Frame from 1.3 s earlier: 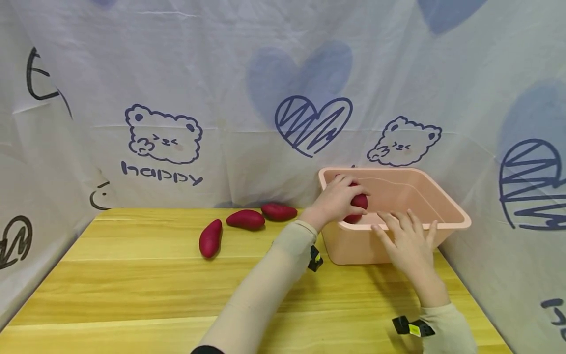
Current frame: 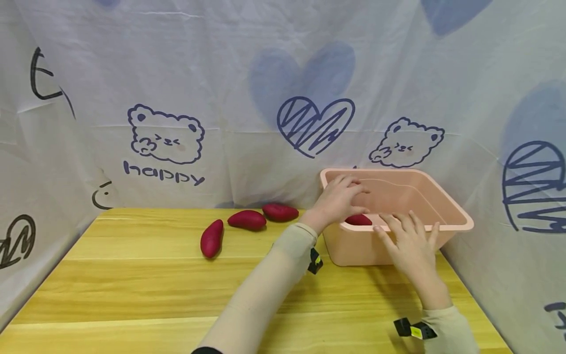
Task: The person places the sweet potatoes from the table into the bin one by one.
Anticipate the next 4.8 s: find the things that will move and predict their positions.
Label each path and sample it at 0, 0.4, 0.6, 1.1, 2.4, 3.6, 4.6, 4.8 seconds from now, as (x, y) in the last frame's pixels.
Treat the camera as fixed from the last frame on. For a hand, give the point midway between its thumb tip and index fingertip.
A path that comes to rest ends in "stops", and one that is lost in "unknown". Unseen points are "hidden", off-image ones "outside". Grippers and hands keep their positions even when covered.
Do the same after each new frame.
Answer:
left hand: (362, 199) (358, 197) (354, 195) (334, 191) (301, 207) (295, 217) stops

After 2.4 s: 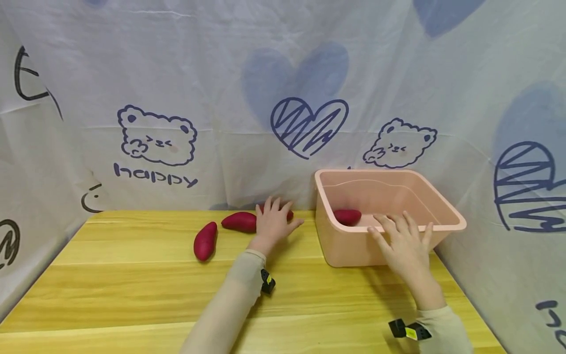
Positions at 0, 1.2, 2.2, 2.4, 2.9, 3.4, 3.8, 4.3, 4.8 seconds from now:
dark red sweet potato: (276, 213) (276, 217) (276, 218) (277, 217) (277, 210) (282, 201) (287, 192) (296, 182) (311, 177)
left hand: (296, 208) (290, 218) (290, 221) (290, 221) (290, 214) (296, 205) (302, 197) (310, 188) (325, 183)

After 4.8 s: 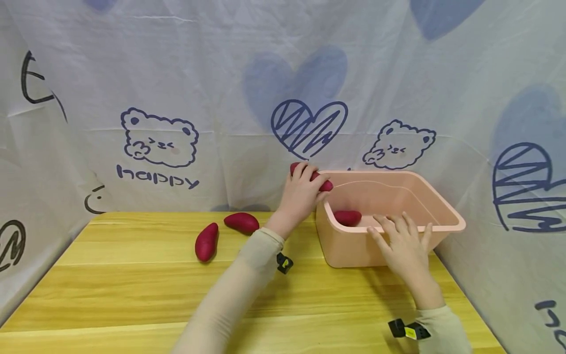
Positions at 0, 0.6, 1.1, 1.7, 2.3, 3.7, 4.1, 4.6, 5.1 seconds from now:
dark red sweet potato: (311, 178) (329, 180) (336, 185) (339, 190) (339, 190) (337, 207) stops
left hand: (325, 184) (341, 187) (347, 193) (348, 198) (349, 198) (341, 193) (333, 192) (323, 196) (314, 203)

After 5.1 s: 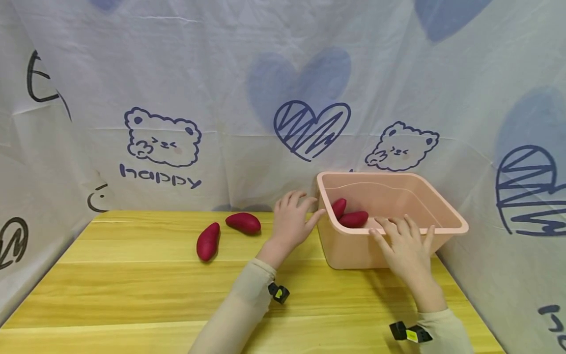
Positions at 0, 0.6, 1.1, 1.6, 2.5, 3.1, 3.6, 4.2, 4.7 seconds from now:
dark red sweet potato: (244, 223) (244, 223) (244, 223) (244, 223) (244, 223) (244, 224) (246, 225) (247, 221) (252, 214)
left hand: (316, 204) (301, 207) (286, 210) (273, 213) (262, 219) (262, 221) (263, 223) (264, 219) (267, 214)

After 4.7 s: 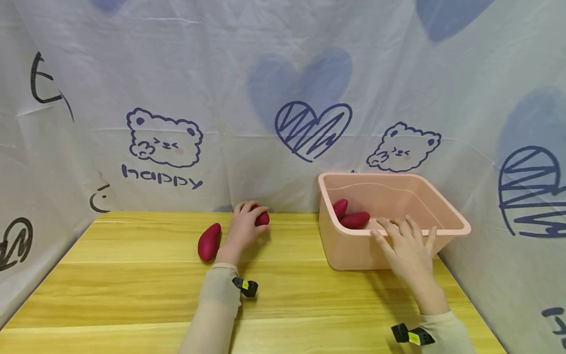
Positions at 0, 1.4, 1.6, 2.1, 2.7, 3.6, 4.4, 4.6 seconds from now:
dark red sweet potato: (253, 214) (276, 200) (281, 201) (295, 203) (309, 196) (335, 189) (349, 190) (350, 191)
left hand: (269, 214) (293, 205) (297, 206) (311, 210) (323, 205) (347, 199) (360, 200) (360, 200)

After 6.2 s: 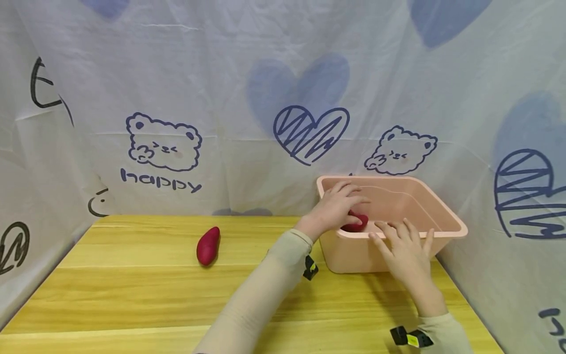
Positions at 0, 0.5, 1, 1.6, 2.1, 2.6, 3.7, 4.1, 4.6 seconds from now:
left hand: (359, 209) (359, 208) (353, 203) (343, 200) (337, 206) (325, 212) (284, 228) (273, 236) (258, 234)

